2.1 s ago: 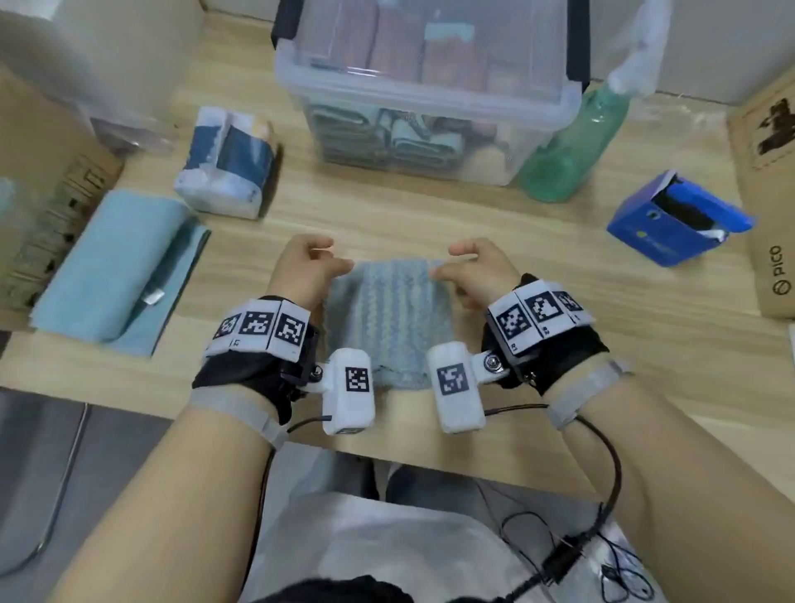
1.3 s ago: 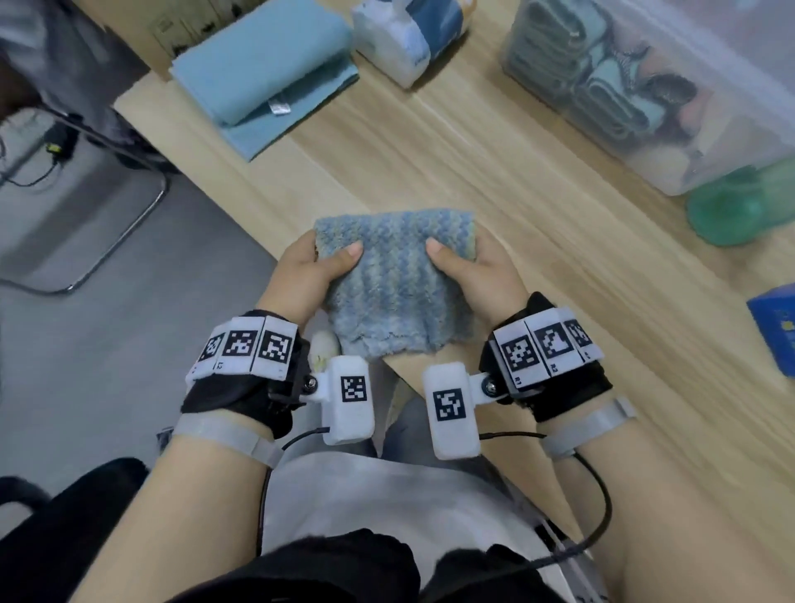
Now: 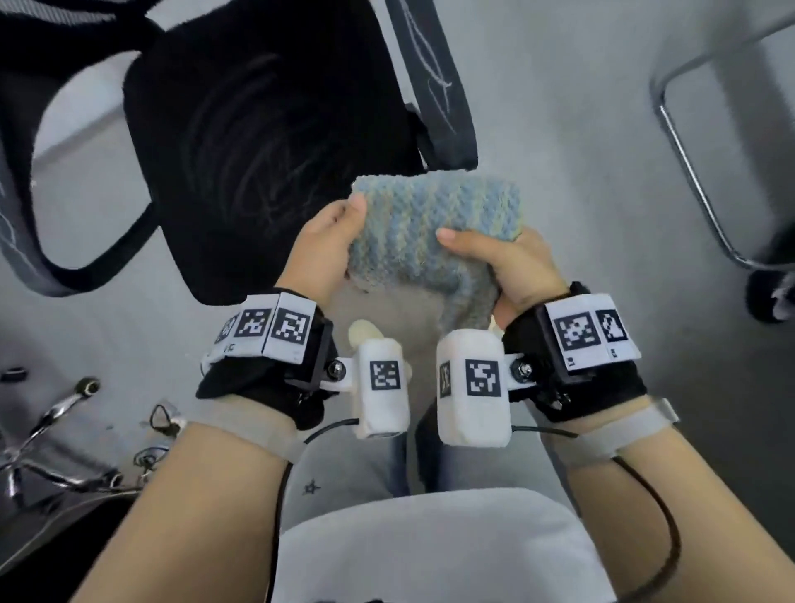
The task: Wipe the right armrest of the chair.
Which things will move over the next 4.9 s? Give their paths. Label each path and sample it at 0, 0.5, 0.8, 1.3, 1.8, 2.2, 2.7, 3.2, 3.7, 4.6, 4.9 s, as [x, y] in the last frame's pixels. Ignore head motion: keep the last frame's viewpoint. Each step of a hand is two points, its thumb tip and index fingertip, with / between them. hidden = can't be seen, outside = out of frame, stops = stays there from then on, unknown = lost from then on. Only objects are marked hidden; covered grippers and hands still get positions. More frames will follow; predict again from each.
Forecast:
light blue knitted rag: [431, 236] [564, 132] [507, 107] [445, 77] [450, 87] [458, 87] [470, 49] [464, 59] [460, 107] [488, 224] [465, 77]
left hand: [367, 193]/[387, 206] [401, 107]/[424, 107] [402, 144]/[436, 153] [418, 232]/[431, 230] [426, 180]/[429, 177] [424, 190]/[426, 179] [411, 217]/[413, 210] [412, 215]/[417, 204] [435, 162]/[445, 158] [412, 231]/[455, 214] [405, 173]/[452, 218]
right hand: [436, 239]/[440, 219] [535, 129]/[545, 112] [483, 122]/[496, 102] [425, 133]/[410, 88] [442, 144]/[425, 92] [445, 153]/[434, 96] [451, 87]/[449, 48] [464, 94]/[459, 58] [448, 156]/[451, 106] [492, 226]/[485, 216] [461, 117]/[459, 135]

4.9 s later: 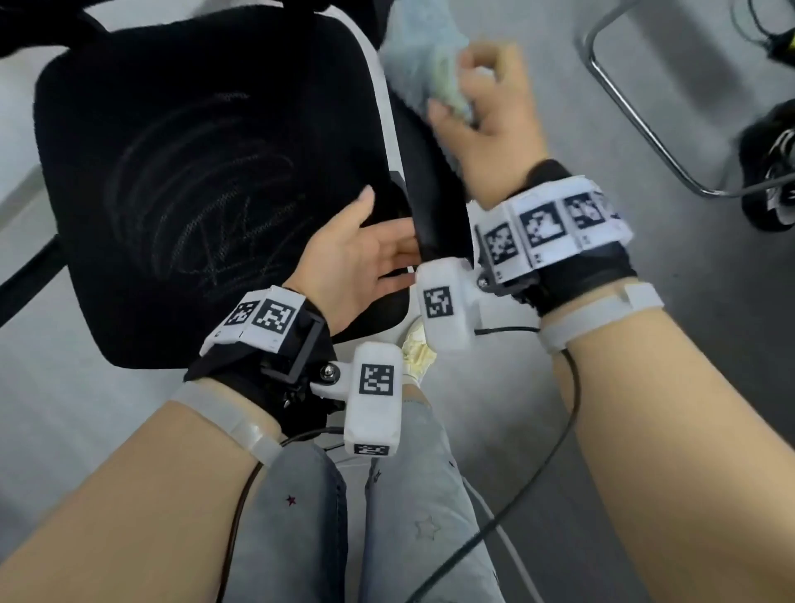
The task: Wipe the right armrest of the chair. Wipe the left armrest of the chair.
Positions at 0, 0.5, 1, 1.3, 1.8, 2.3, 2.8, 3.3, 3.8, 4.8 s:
light blue knitted rag: [425, 56] [469, 166] [439, 184] [454, 267] [370, 361] outside outside outside outside outside
left hand: [377, 193]/[446, 231] [351, 185]/[442, 236] [359, 197]/[444, 226] [367, 190]/[454, 216] [267, 213]/[328, 213] outside outside outside outside outside
right hand: [431, 107]/[433, 130] [470, 152]/[470, 178] [434, 257]/[425, 218] [450, 332]/[441, 294] [366, 334]/[354, 344] outside outside outside outside outside

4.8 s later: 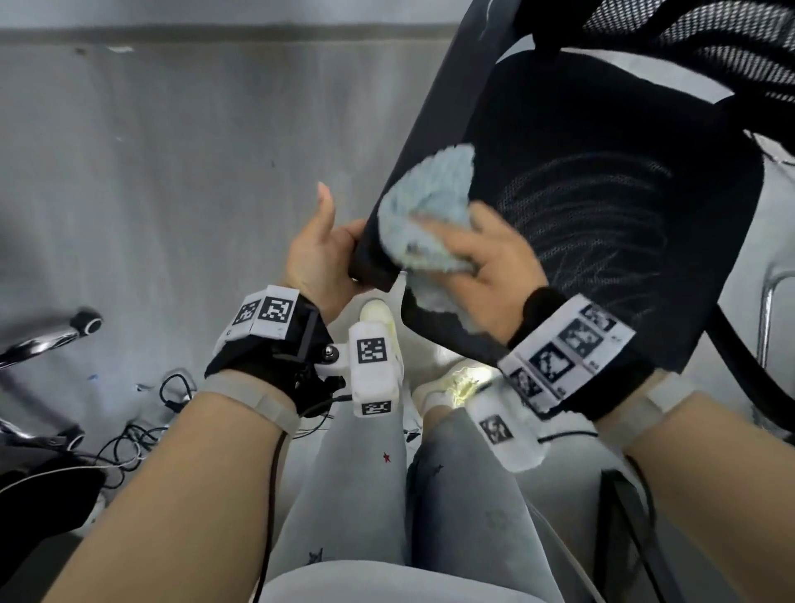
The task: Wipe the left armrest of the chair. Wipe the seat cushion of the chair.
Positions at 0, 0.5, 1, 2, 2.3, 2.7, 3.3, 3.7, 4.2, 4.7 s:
light blue knitted rag: [429, 218] [399, 250] [431, 268] [521, 16] [470, 79] [517, 43] [426, 209] [448, 287] [569, 305] [584, 250]
left hand: [326, 184]/[412, 225] [294, 212]/[392, 226] [316, 199]/[397, 219] [445, 135]/[444, 130] [449, 139]/[447, 131] [373, 174]/[419, 191] [316, 194]/[381, 230] [396, 198]/[374, 199] [509, 271]/[522, 233] [501, 302]/[465, 217]
right hand: [429, 261]/[406, 211] [390, 308]/[357, 259] [430, 314]/[399, 305] [464, 31]/outside [455, 114]/[454, 44] [478, 34]/outside [411, 263]/[383, 203] [460, 324]/[436, 280] [574, 292]/[585, 286] [548, 297]/[558, 273]

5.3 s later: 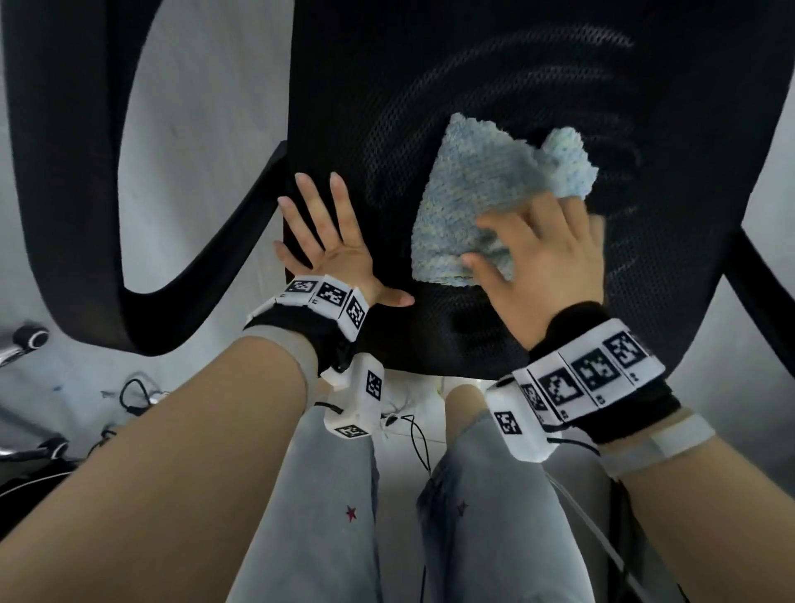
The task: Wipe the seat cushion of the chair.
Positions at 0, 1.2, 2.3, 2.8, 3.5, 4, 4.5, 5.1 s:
light blue knitted rag: [497, 199] [564, 169] [550, 129] [491, 155] [453, 123] [477, 75] [531, 51] [541, 116]
left hand: [419, 298]/[332, 176] [424, 299]/[336, 181] [439, 289]/[334, 182] [422, 291]/[333, 178] [413, 268]/[328, 187] [412, 273]/[332, 181] [429, 277]/[327, 170] [479, 203]/[416, 64]
right hand: [467, 254]/[483, 227] [516, 204]/[522, 136] [511, 157]/[519, 72] [458, 199]/[441, 112] [423, 166]/[397, 83] [438, 120]/[424, 27] [497, 96]/outside [498, 160]/[492, 61]

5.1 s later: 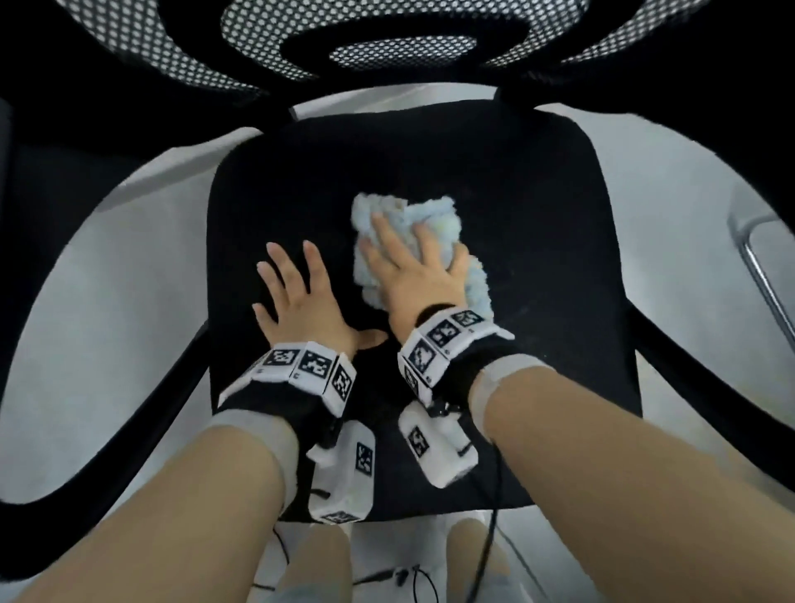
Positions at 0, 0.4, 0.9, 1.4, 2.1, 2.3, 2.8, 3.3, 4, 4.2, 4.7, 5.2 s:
light blue knitted rag: [416, 252] [437, 251] [423, 266] [422, 302] [509, 272] [404, 384] [399, 392] [389, 467] [502, 397] [427, 458] [487, 407] [542, 383]
left hand: [389, 331]/[305, 238] [379, 337]/[306, 240] [378, 332]/[310, 244] [379, 338]/[309, 246] [341, 427]/[267, 344] [332, 484]/[276, 368] [341, 475]/[275, 366] [338, 474]/[279, 369] [347, 486]/[281, 375] [343, 485]/[279, 374] [348, 489]/[283, 376] [429, 495]/[332, 391]
right hand: [394, 292]/[361, 225] [418, 286]/[383, 219] [391, 306]/[361, 244] [386, 332]/[361, 279] [475, 299]/[469, 235] [384, 420]/[332, 376] [381, 426]/[334, 374] [373, 514]/[319, 464] [473, 417]/[472, 355] [423, 492]/[366, 444] [481, 440]/[438, 388] [509, 412]/[496, 350]

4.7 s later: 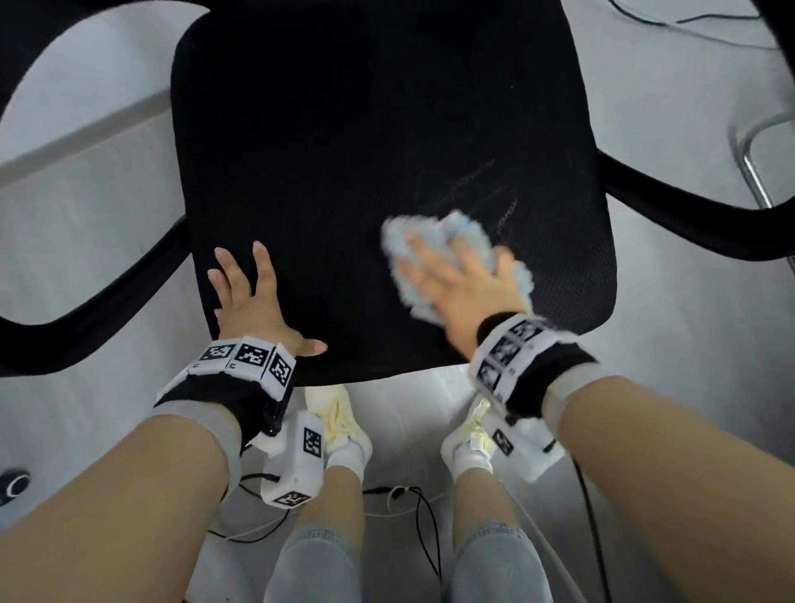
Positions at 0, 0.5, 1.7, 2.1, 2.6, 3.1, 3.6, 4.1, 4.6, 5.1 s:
light blue knitted rag: [453, 266] [507, 239] hidden [441, 216] [503, 129] [480, 79] [490, 106] [501, 151] [430, 129] [504, 270]
left hand: [323, 350]/[256, 242] [400, 353]/[303, 255] [386, 343]/[295, 251] [402, 321]/[309, 220] [414, 282]/[355, 177] [414, 280]/[353, 177] [413, 280]/[352, 176] [409, 279]/[352, 175] [419, 275]/[350, 179] [409, 279]/[353, 175]
right hand: [450, 302]/[404, 247] [476, 273]/[461, 207] unknown

